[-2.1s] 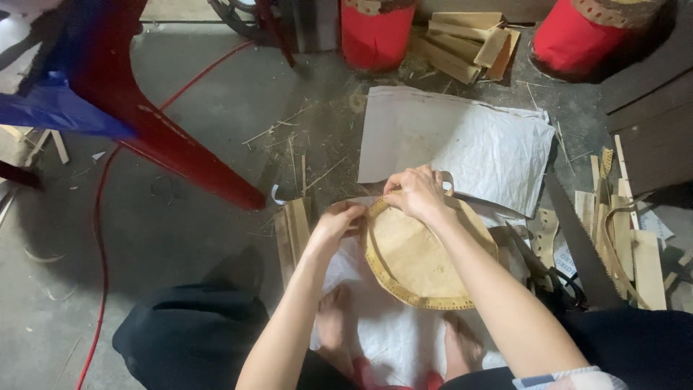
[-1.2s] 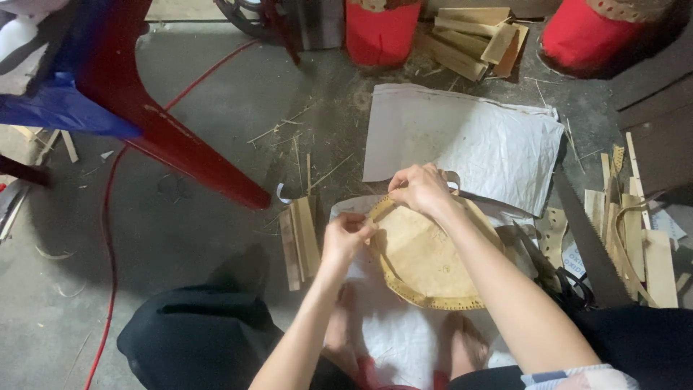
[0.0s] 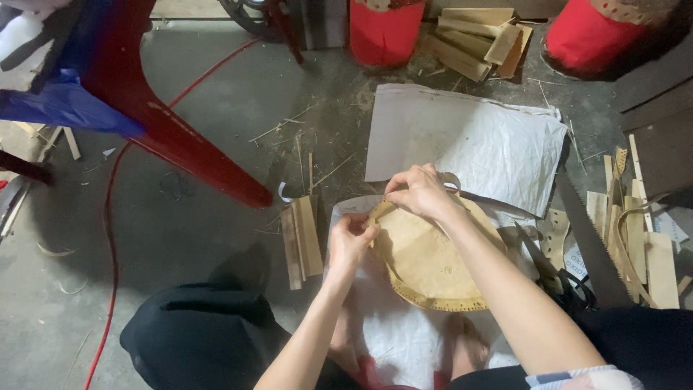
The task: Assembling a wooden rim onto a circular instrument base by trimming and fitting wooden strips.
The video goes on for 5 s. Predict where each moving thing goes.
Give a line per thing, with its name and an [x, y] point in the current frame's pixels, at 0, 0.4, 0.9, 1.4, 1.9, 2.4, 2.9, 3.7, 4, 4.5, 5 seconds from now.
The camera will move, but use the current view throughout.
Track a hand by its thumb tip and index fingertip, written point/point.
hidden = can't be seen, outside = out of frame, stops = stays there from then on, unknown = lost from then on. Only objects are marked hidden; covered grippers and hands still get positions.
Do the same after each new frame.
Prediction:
left hand: [378, 227]/[366, 218] [368, 216]/[368, 220] stops
right hand: [390, 199]/[388, 196] [388, 198]/[387, 197] [388, 197]/[388, 196] [389, 197]/[388, 195] [386, 205]/[385, 205] [377, 229]/[382, 232] [375, 225]/[385, 224] [378, 229]/[380, 219] [378, 230]/[379, 223] [377, 234]/[377, 227] [375, 234]/[377, 227]

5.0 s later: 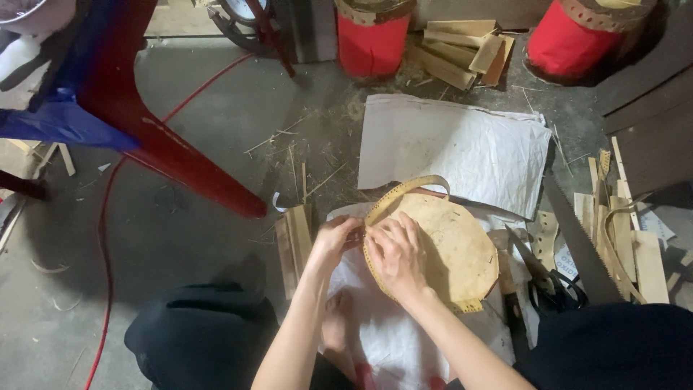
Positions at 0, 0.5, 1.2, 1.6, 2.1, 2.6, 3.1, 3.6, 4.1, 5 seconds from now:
left hand: [364, 220]/[361, 220] [364, 223]/[363, 214] [365, 225]/[363, 216] [365, 224]/[364, 216] [367, 223]/[366, 216] [372, 222]/[367, 212] [374, 223]/[367, 214] [369, 217]/[367, 215] [368, 216]/[367, 213] [371, 236]/[359, 213]
right hand: [368, 241]/[370, 234] [372, 243]/[369, 233] [378, 275]/[386, 240] [378, 273]/[388, 239] [382, 276]/[390, 239] [386, 276]/[391, 239] [385, 274]/[392, 238] [379, 272]/[388, 236] [379, 273]/[386, 236] [491, 259]/[503, 240]

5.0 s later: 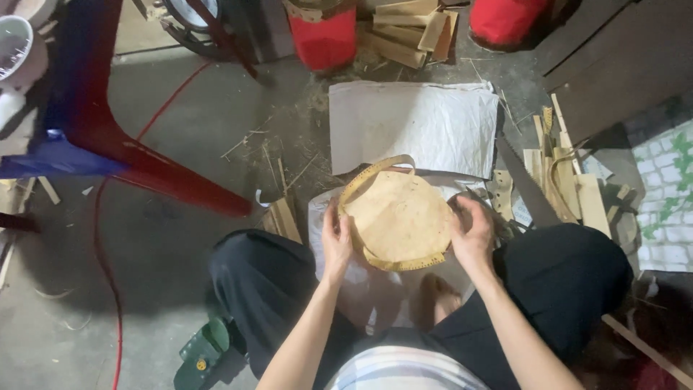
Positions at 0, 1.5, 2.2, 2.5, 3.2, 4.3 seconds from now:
left hand: [345, 216]/[333, 198] [364, 251]/[353, 244] [369, 254]/[362, 255] [368, 254]/[361, 255] [366, 254]/[360, 254] [354, 240]/[352, 242]
right hand: [446, 219]/[454, 202] [370, 253]/[384, 249] [405, 233]/[402, 231] [397, 264]/[397, 256] [380, 263]/[387, 261] [365, 252]/[372, 248]

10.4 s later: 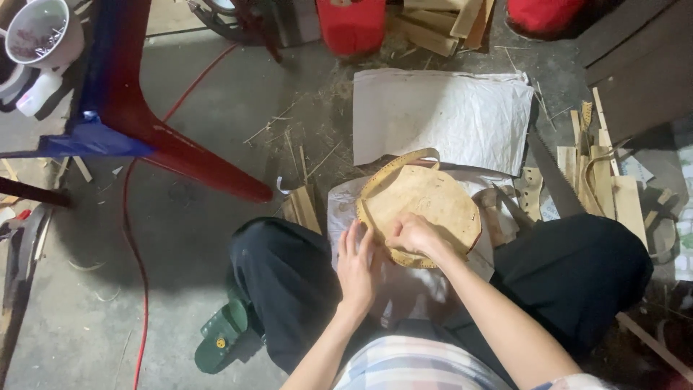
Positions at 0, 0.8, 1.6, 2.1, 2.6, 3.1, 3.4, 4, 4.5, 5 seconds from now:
left hand: [379, 249]/[374, 228] [389, 255]/[375, 232] [387, 254]/[373, 233] [385, 254]/[372, 231] [379, 250]/[373, 228] [377, 243]/[368, 240] [376, 242]/[368, 241] [375, 249]/[345, 221] [218, 223]/[212, 193] [11, 37]/[15, 30]
right hand: [386, 248]/[390, 245] [405, 233]/[405, 230] [402, 260]/[414, 256] [401, 258]/[387, 247] [408, 270]/[387, 248] [409, 275]/[387, 246] [404, 278]/[385, 244] [407, 279]/[389, 250] [402, 271]/[388, 246] [404, 278]/[388, 247]

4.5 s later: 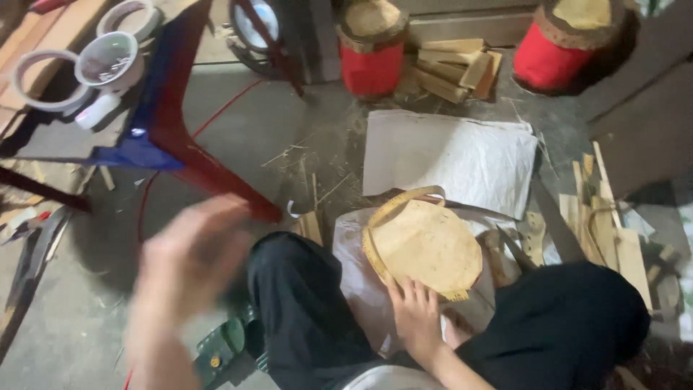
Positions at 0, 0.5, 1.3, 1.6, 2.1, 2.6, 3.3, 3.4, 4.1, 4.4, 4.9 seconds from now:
small metal nail: hidden hidden [122, 56] [120, 65] [238, 175] [355, 284] [356, 286] [356, 286] [354, 287] [353, 288] [349, 292]
left hand: [241, 237]/[240, 210] [85, 65]/[90, 60] [116, 65]/[103, 66] [116, 69]/[94, 57] [208, 206]/[224, 199] [364, 279]/[362, 281] [363, 283]/[362, 283] [362, 282]/[362, 284] [359, 284]/[360, 288] [358, 288]/[357, 288] [353, 292]/[352, 293]
right hand: [402, 303]/[391, 277] [404, 312]/[390, 278] [406, 323]/[390, 277] [411, 319]/[390, 276] [401, 301]/[388, 275] [405, 310]/[386, 276] [407, 314]/[387, 276] [408, 314]/[386, 277] [401, 312]/[385, 277] [405, 312]/[386, 277] [408, 311]/[387, 277]

